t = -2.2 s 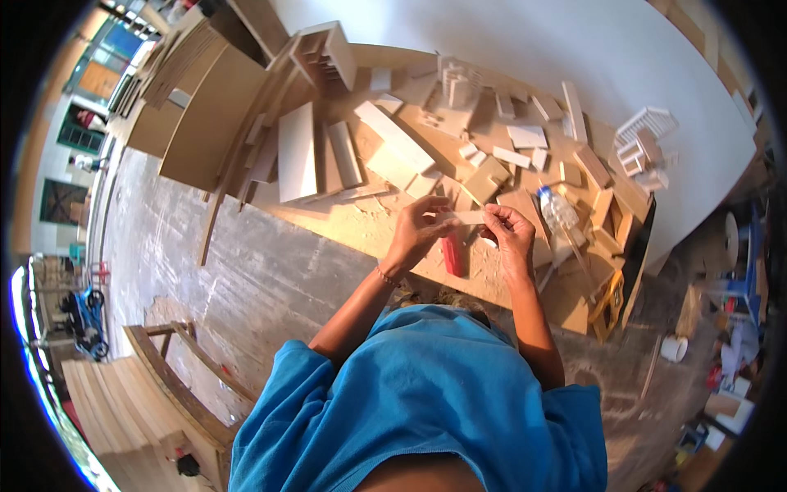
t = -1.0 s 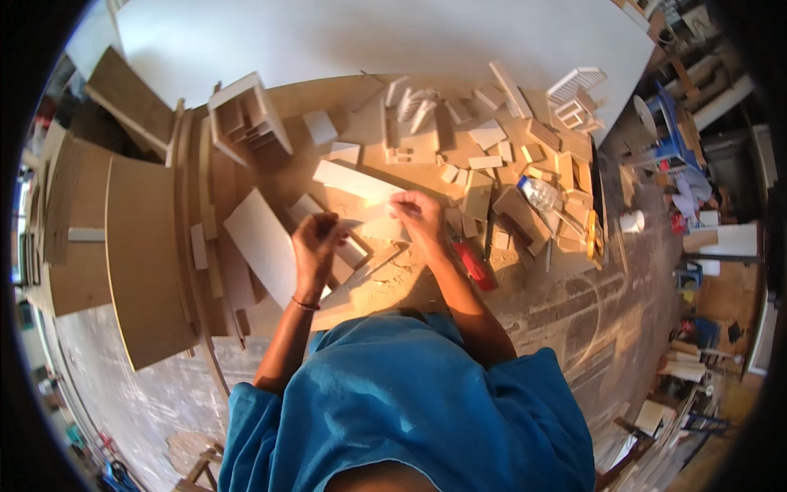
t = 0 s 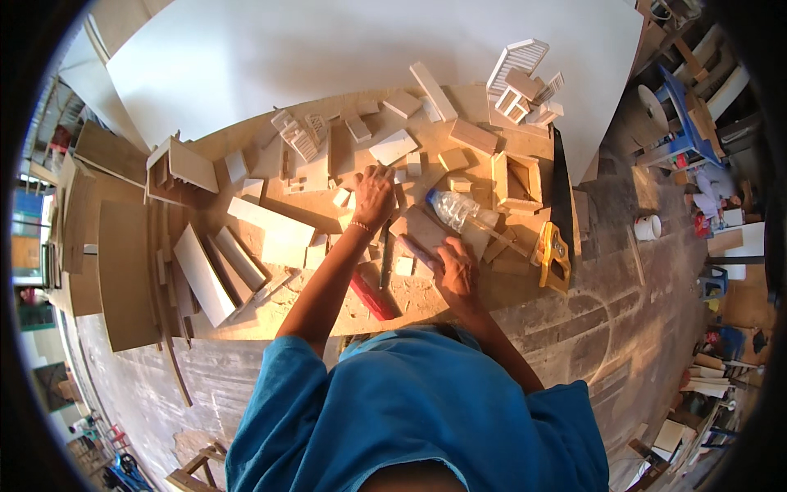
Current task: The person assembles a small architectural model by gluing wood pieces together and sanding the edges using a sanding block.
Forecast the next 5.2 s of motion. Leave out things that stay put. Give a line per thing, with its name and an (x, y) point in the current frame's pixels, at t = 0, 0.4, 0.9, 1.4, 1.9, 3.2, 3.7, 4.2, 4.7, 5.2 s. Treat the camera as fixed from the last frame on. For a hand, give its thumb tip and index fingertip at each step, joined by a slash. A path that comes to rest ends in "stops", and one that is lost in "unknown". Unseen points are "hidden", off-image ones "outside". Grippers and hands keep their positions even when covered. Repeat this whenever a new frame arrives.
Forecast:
thin pale wood strip: hidden hidden (337, 258) (337, 258) (337, 258) (337, 258) (310, 242) stops
red utility knife: (369, 295) (369, 295) (369, 295) (369, 295) (369, 295) (356, 277) (389, 272) stops
oval wood piece: (485, 239) (485, 239) (475, 236) (501, 234) (498, 240) stops
rectangular brown wood block: (369, 219) (369, 219) (369, 219) (369, 219) (369, 206) (304, 198) stops
long white wood plank: (271, 220) (271, 220) (271, 220) (271, 220) (271, 220) (234, 220) (240, 232) stops
left hand: (391, 187)/(392, 172) (384, 192)/(390, 170) (443, 292)/(447, 257) (435, 292)/(437, 262) (376, 234)/(347, 203) (276, 252)/(280, 243) (304, 254)/(301, 246) (311, 250)/(311, 247) (358, 251)/(360, 243) (375, 238)/(377, 226)
right hand: (434, 264)/(438, 248) (435, 262)/(439, 243) (466, 256)/(478, 236) (514, 255)/(511, 228) (417, 271)/(424, 227) (364, 291)/(377, 256) (399, 284)/(414, 265) (407, 212)/(409, 202) (388, 218)/(387, 200) (466, 171)/(477, 168)

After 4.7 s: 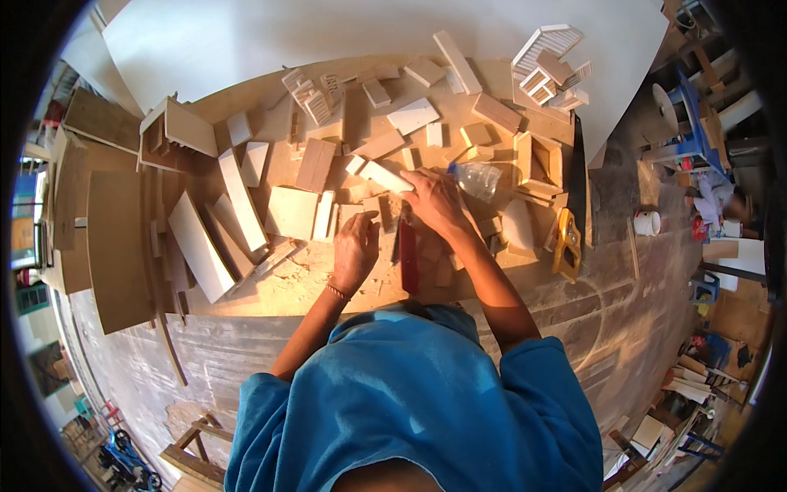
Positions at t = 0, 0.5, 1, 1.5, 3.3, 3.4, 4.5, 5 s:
left hand: (373, 224)/(375, 216) (393, 212)/(396, 199) (419, 262)/(416, 263) (400, 257)/(386, 241) (256, 296)/(255, 292) (235, 302)/(236, 299) (240, 267)/(218, 251) (310, 236)/(295, 192)
right hand: (406, 191)/(406, 172) (494, 151)/(506, 149) (490, 252)/(485, 238) (483, 238)/(499, 213) (318, 263)/(314, 244) (282, 278)/(277, 255) (302, 180)/(331, 159) (405, 168)/(432, 153)

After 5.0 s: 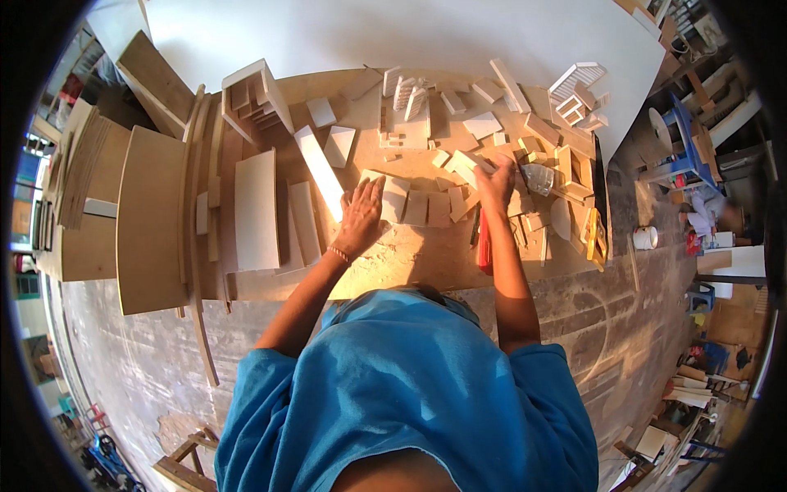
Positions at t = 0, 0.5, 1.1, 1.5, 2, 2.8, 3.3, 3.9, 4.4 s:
left hand: (387, 223)/(382, 176) (385, 216)/(385, 157) (411, 220)/(411, 183) (415, 226)/(418, 182) (403, 232)/(389, 182) (374, 198)/(364, 171) (373, 127)/(363, 119) (372, 132)/(367, 127) (367, 126)/(363, 127)
right hand: (477, 166)/(498, 156) (495, 187)/(502, 169) (478, 190)/(475, 184) (471, 189)/(467, 185) (486, 196)/(485, 189) (426, 221)/(428, 199) (424, 129)/(431, 121) (419, 130)/(427, 117) (427, 123)/(435, 110)

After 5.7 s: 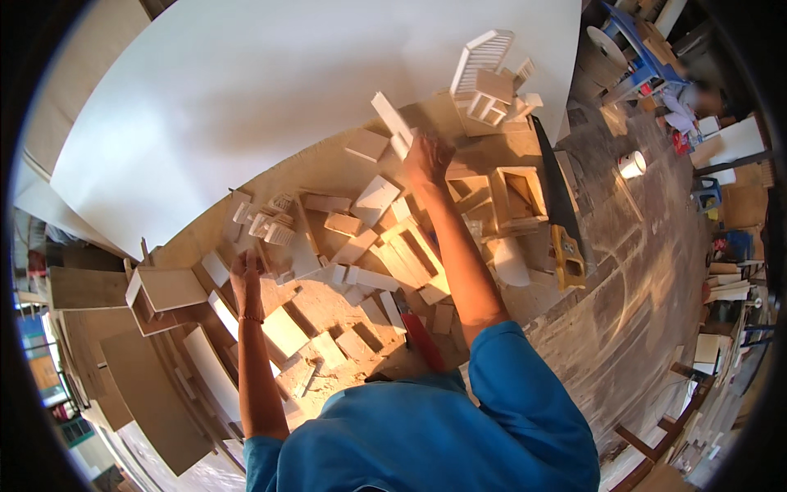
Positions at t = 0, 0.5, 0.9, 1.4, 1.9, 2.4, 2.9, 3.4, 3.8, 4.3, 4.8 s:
small pale wood slat: hidden hidden hidden hidden hidden hidden hidden hidden hidden (523, 279) (509, 302)
left hand: (251, 252)/(255, 253) (298, 333)/(292, 324) (419, 349)/(412, 348) (478, 421)/(484, 422) (549, 447)/(556, 441) (607, 445)/(603, 451) (594, 447)/(599, 440) (533, 402)/(532, 384) (518, 342)/(515, 328) (525, 301)/(513, 289) (514, 312)/(503, 303)
right hand: (413, 151)/(417, 133) (399, 216)/(405, 199) (426, 322)/(435, 319) (490, 416)/(475, 414) (557, 433)/(546, 435) (606, 426)/(598, 430) (601, 424)/(588, 430) (537, 351)/(538, 343) (523, 268)/(521, 258) (530, 274)/(523, 270) (513, 290)/(504, 286)

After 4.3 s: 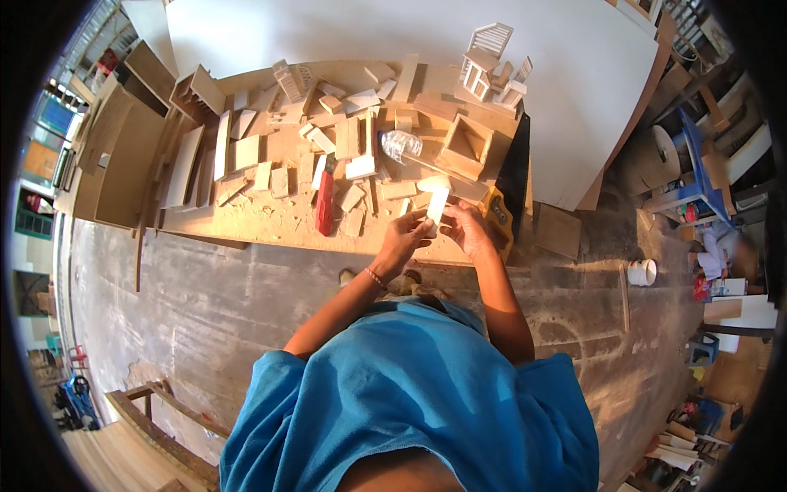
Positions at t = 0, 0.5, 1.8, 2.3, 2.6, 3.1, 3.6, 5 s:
sanding block with reddish sandpaper: (357, 143) (357, 143) (353, 142) (372, 142) (320, 192) (329, 218) (355, 308) (286, 215)
small pale wood slat: (437, 207) (409, 209) (272, 184) (278, 175) (305, 189) (325, 240) (346, 288) (277, 229)
left hand: (426, 221)/(426, 216) (407, 214)/(405, 211) (268, 172)/(278, 169) (279, 163)/(287, 169) (303, 183)/(306, 190) (320, 241)/(322, 240) (350, 297)/(350, 294) (273, 230)/(277, 234)
right hand: (445, 204)/(441, 200) (417, 198)/(412, 194) (358, 140)/(376, 118) (393, 137)/(394, 124) (326, 193)/(332, 176) (325, 223)/(335, 213) (356, 314)/(364, 305) (283, 218)/(292, 213)

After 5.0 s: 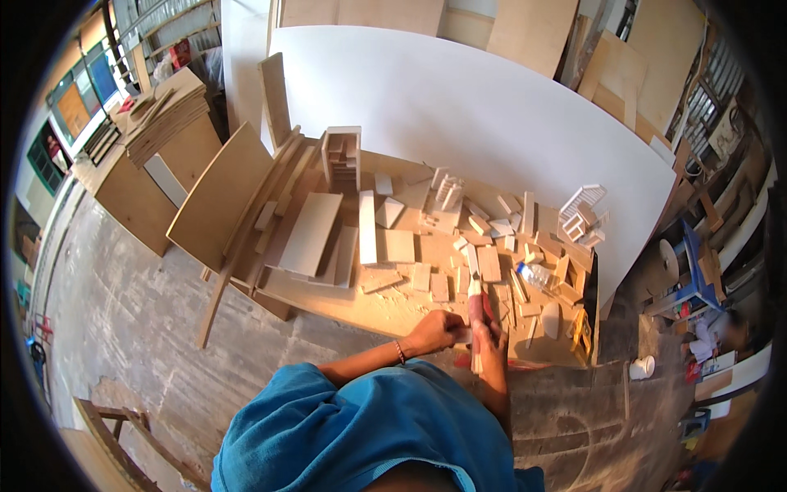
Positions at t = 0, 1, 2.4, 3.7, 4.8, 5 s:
sanding block with reddish sandpaper: (477, 322) (435, 262) (427, 288) stops
small pale wood slat: (464, 333) hidden (356, 171) (355, 169) hidden hidden
left hand: (462, 334)/(459, 337) (426, 292)/(423, 294) (357, 165)/(360, 171) (359, 159)/(365, 168) (386, 221)/(387, 220) (408, 241)/(408, 239)
right hand: (479, 326)/(475, 321) (435, 266)/(439, 268) (388, 142)/(386, 138) (371, 167)/(363, 180) (386, 158)/(406, 142) (418, 166)/(424, 161)

